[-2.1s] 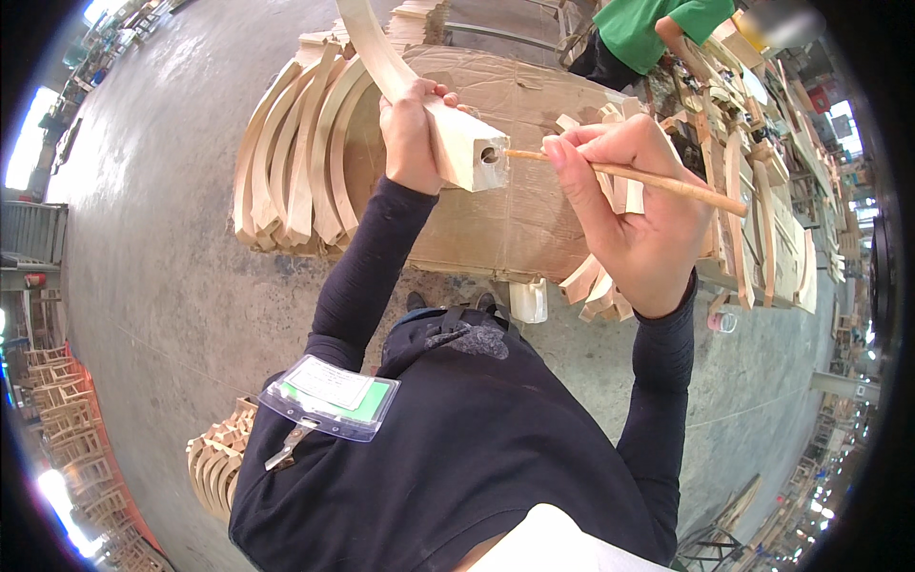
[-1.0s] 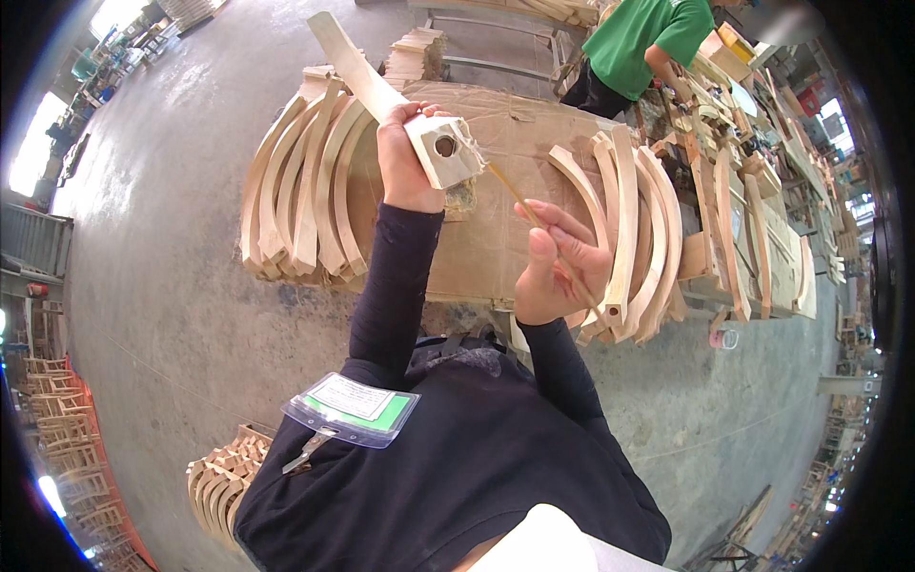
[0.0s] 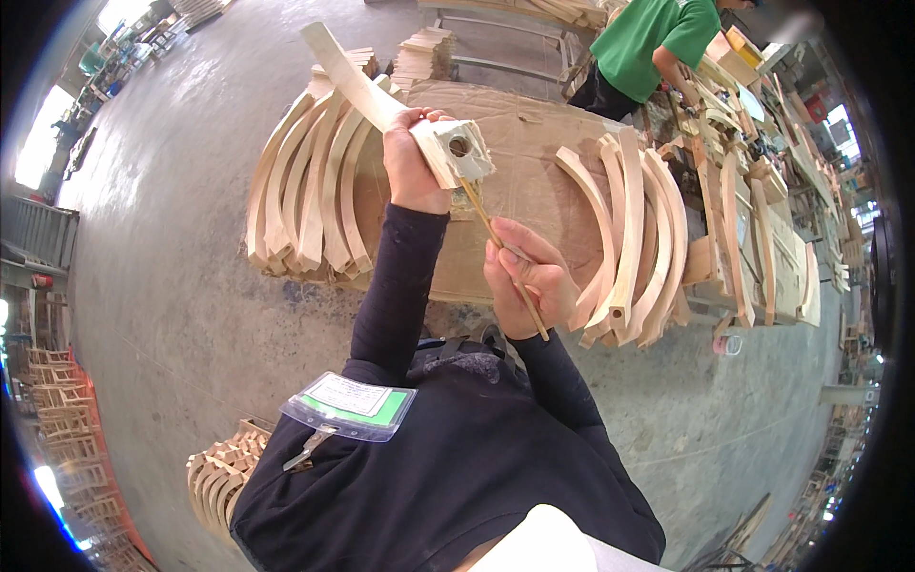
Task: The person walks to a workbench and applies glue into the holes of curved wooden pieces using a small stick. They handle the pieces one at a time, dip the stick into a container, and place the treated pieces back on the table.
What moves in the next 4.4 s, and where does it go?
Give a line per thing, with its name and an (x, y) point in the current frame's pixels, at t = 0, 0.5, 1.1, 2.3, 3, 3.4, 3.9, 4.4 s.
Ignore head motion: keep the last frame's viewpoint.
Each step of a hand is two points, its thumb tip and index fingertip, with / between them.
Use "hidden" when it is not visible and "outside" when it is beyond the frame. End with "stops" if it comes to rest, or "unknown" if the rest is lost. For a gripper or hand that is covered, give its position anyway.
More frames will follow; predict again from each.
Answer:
thin wooden glue brush: (500, 250) (539, 244) (706, 423) (724, 347) (600, 223) (499, 176) (492, 189) (497, 191)
curved wooden piece with hole: (375, 103) (424, 78) (715, 172) (726, 224) stops
curved wooden piece with hole: (632, 209) (632, 209) (632, 209) (646, 238) (429, 140) (359, 174) (379, 205) (370, 182)
left hand: (419, 108)/(422, 112) (454, 91)/(459, 94) (706, 202)/(698, 189) (618, 272)/(600, 247) (424, 134)/(437, 140) (346, 193)/(357, 200) (383, 247)/(394, 246) (373, 226)/(387, 220)
right hand: (484, 249)/(507, 257) (540, 272)/(548, 284) (699, 419)/(697, 424) (717, 349)/(718, 355) (597, 227)/(606, 223) (484, 174)/(493, 178) (486, 182)/(490, 188) (502, 187)/(507, 194)

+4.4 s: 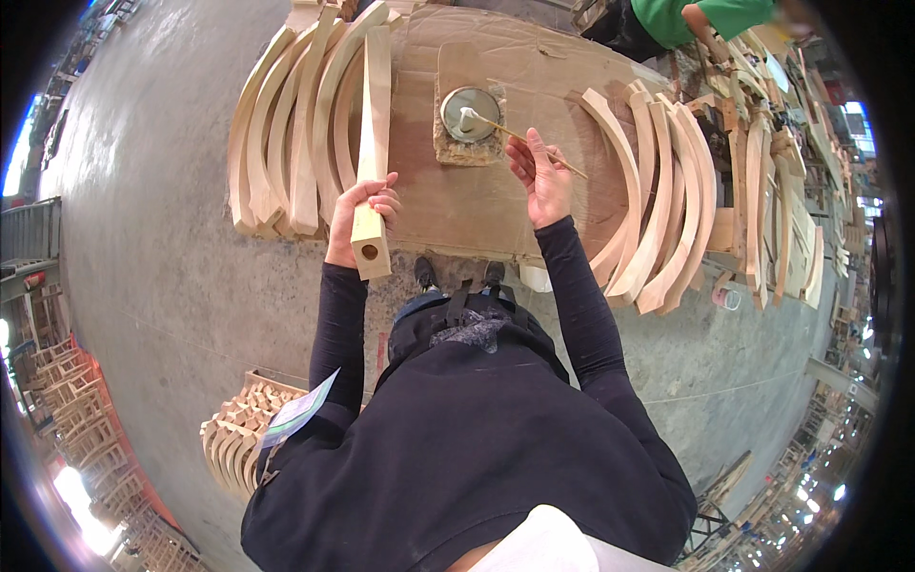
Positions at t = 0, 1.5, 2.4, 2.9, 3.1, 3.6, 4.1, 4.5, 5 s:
thin wooden glue brush: (523, 140) (524, 169) (547, 176) (597, 203) (628, 258) (654, 270) (668, 252) (607, 253) (523, 258)
curved wooden piece with hole: (375, 136) (372, 76) (386, 89) (375, 100) (377, 101) (373, 93) (345, 91) (343, 72) (332, 80)
left hand: (378, 182)/(394, 174) (407, 104)/(401, 115) (426, 109)/(421, 116) (421, 116)/(416, 125) (430, 118)/(423, 127) (425, 108)/(419, 114) (405, 84)/(396, 99) (391, 69)/(382, 75) (367, 75)/(365, 87)
right hand: (531, 138)/(535, 144) (553, 167)/(557, 169) (578, 157)/(580, 174) (630, 189)/(635, 197) (585, 242)/(609, 241) (569, 259)/(608, 258) (619, 221)/(645, 242) (604, 249)/(626, 265) (518, 278)/(552, 281)

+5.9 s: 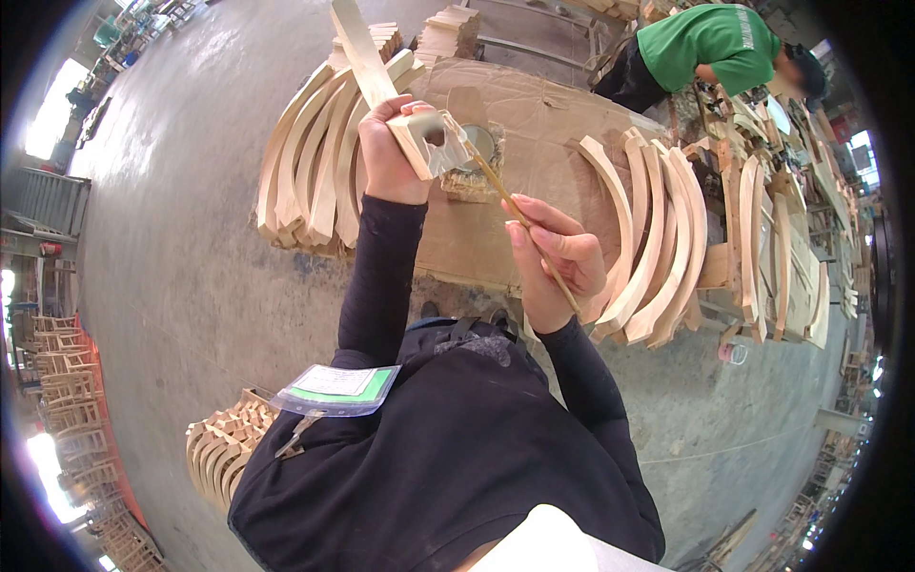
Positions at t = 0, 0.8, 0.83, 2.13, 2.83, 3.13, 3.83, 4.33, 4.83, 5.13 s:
thin wooden glue brush: (513, 209) (622, 326) (639, 343) (687, 448) (718, 279) (706, 263) (683, 256) (685, 258) (692, 267) (691, 270)
curved wooden piece with hole: (375, 83) (496, 25) (521, 26) (773, 251) (779, 260) stops
left hand: (400, 97)/(400, 107) (530, 66)/(521, 72) (555, 70)/(546, 76) (768, 281)/(763, 280) (526, 246)/(522, 244) (466, 278)/(458, 277) (456, 253)/(451, 268) stops
right hand: (509, 232)/(537, 239) (621, 298)/(620, 312) (639, 310)/(636, 324) (684, 448)/(682, 449) (715, 282)/(720, 279) (705, 261)/(705, 253) (681, 257)/(691, 252) stops

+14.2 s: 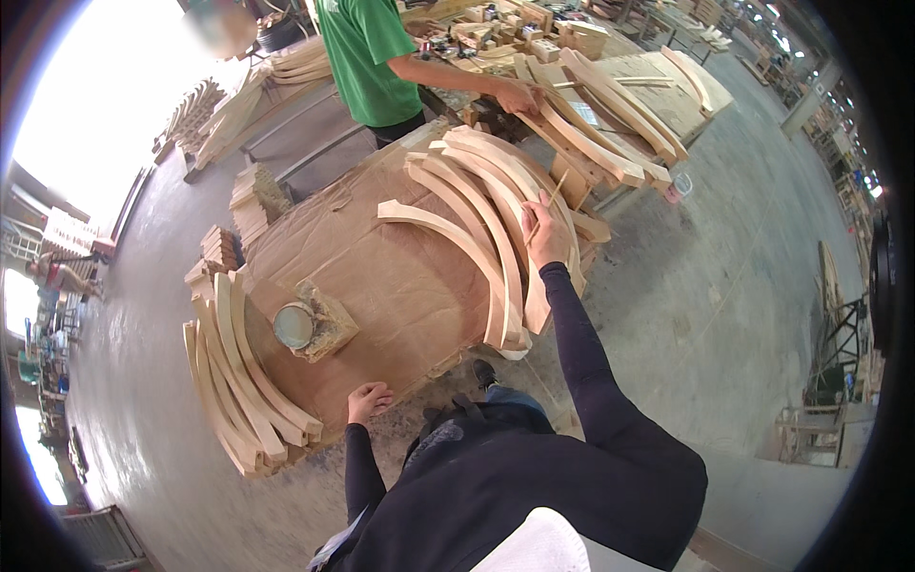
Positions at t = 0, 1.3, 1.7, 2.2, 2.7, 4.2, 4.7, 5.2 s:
left hand: (381, 384)/(383, 385) (375, 383)/(377, 385) (376, 384)/(377, 385) (376, 384)/(376, 385) (377, 384)/(378, 385) (381, 385)/(382, 386) (394, 370)/(398, 372) (495, 267)/(482, 276)

